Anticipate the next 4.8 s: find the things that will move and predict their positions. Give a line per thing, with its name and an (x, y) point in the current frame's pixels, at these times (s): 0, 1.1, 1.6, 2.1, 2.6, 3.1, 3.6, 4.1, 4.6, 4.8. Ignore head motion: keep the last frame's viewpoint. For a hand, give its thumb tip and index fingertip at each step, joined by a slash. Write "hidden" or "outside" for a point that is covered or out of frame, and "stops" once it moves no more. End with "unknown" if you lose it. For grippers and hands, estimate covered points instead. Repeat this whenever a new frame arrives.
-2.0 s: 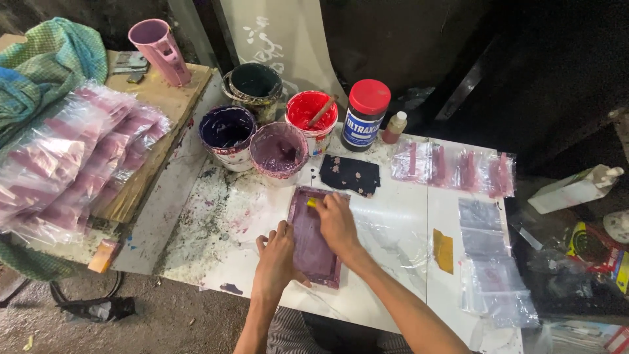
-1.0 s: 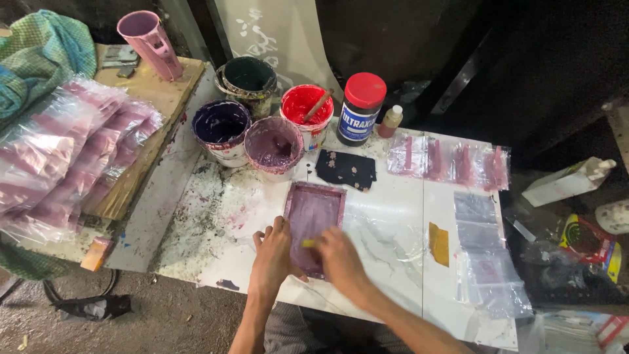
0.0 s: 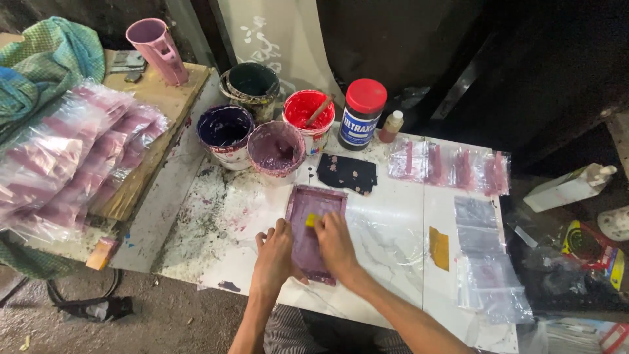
small yellow squeegee: (313, 221) (315, 204) (300, 263) (309, 235) (321, 216) (317, 212) (300, 260) (312, 235) (317, 211) (308, 252)
right hand: (323, 232)/(317, 220) (320, 207)/(316, 201) (309, 267)/(305, 264) (322, 244)/(315, 233) (332, 224)/(323, 213) (325, 218)/(320, 213) (306, 268)/(307, 270) (327, 249)/(317, 237) (323, 217)/(319, 211) (313, 263)/(308, 258)

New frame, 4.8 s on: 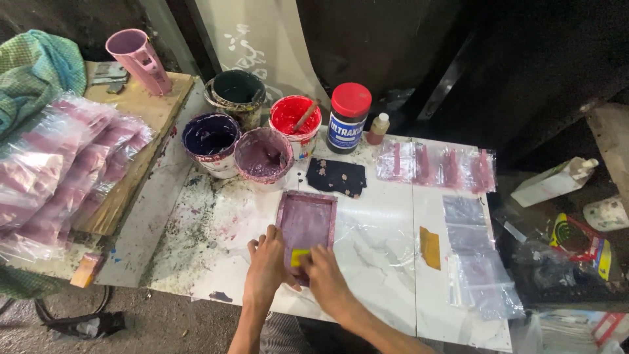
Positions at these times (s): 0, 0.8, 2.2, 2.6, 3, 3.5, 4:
small yellow squeegee: (300, 258) (306, 197) stops
left hand: (299, 291)/(280, 235) (300, 291)/(281, 240) (275, 240)/(282, 238) (272, 242)/(280, 236) (272, 242)/(282, 238) (276, 240)/(281, 234) (268, 242)/(280, 241)
right hand: (306, 268)/(301, 264) (311, 199)/(307, 195) (350, 257)/(343, 243) stops

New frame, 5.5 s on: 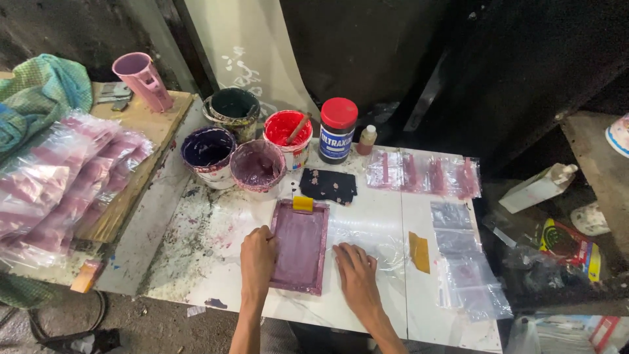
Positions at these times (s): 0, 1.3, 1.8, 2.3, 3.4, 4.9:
left hand: (268, 244)/(269, 249) (272, 236)/(272, 242) (272, 237)/(273, 235) (271, 236)/(273, 240) (272, 236)/(273, 236) (273, 237)/(272, 241)

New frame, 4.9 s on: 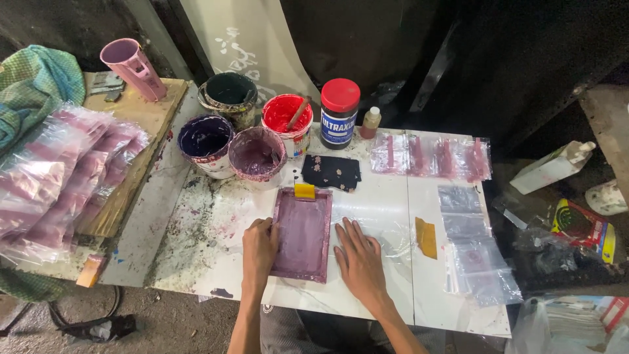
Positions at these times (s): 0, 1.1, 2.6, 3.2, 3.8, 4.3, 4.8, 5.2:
small purple screen-printing frame: (302, 234) (302, 234) (323, 231) (364, 245) (343, 239) (334, 237) stops
left hand: (275, 225)/(275, 230) (275, 225)/(274, 229) (295, 223)/(295, 223) (336, 236)/(337, 230) (292, 229)/(295, 217) stops
right hand: (335, 250)/(337, 225) (335, 250)/(337, 225) (354, 244)/(354, 226) (388, 251)/(395, 239) (368, 243)/(371, 237) (358, 240)/(360, 236) (357, 239)/(359, 234) (356, 241)/(362, 228)

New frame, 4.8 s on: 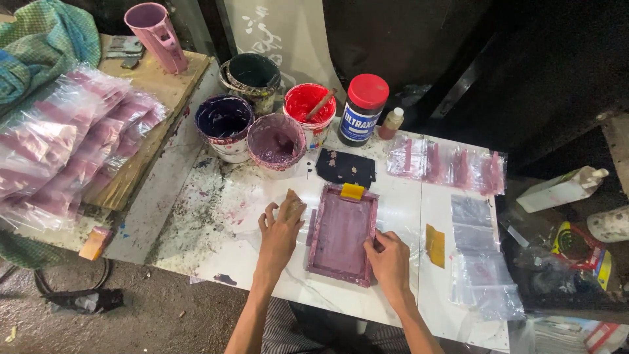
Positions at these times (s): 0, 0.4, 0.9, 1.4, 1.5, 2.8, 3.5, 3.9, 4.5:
small yellow squeegee: (353, 191) (353, 191) (353, 191) (353, 191) (353, 191) (352, 190) (342, 241) (353, 203) (347, 248)
left hand: (299, 223)/(304, 208) (299, 223)/(304, 207) (296, 223)/(304, 208) (296, 224)/(304, 209) (296, 223)/(304, 208) (328, 281)/(322, 223) (329, 280)/(322, 221) (323, 281)/(320, 226) (327, 282)/(320, 218)
right hand: (367, 239)/(369, 234) (366, 241)/(373, 229) (366, 241)/(374, 229) (366, 241)/(373, 228) (366, 241)/(373, 228) (357, 192)/(353, 179) (355, 256)/(347, 238) (356, 206)/(353, 206) (363, 261)/(345, 246)

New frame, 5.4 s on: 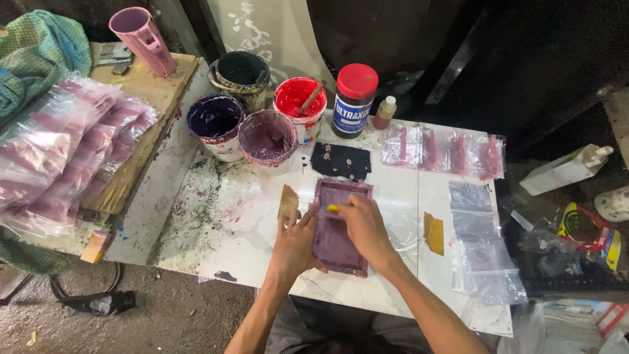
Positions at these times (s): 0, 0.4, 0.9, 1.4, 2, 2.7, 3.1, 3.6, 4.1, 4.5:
small yellow squeegee: (334, 208) (330, 226) (342, 202) (343, 215) (334, 255) (333, 245) (344, 200) (340, 258) (339, 200) (330, 238)
right hand: (338, 214)/(337, 218) (336, 233)/(335, 232) (350, 205)/(348, 212) (360, 228)/(342, 213) (349, 268)/(338, 255) (334, 252)/(332, 253) (347, 201)/(347, 207) (354, 266)/(344, 258) (342, 206)/(338, 201) (352, 247)/(335, 242)

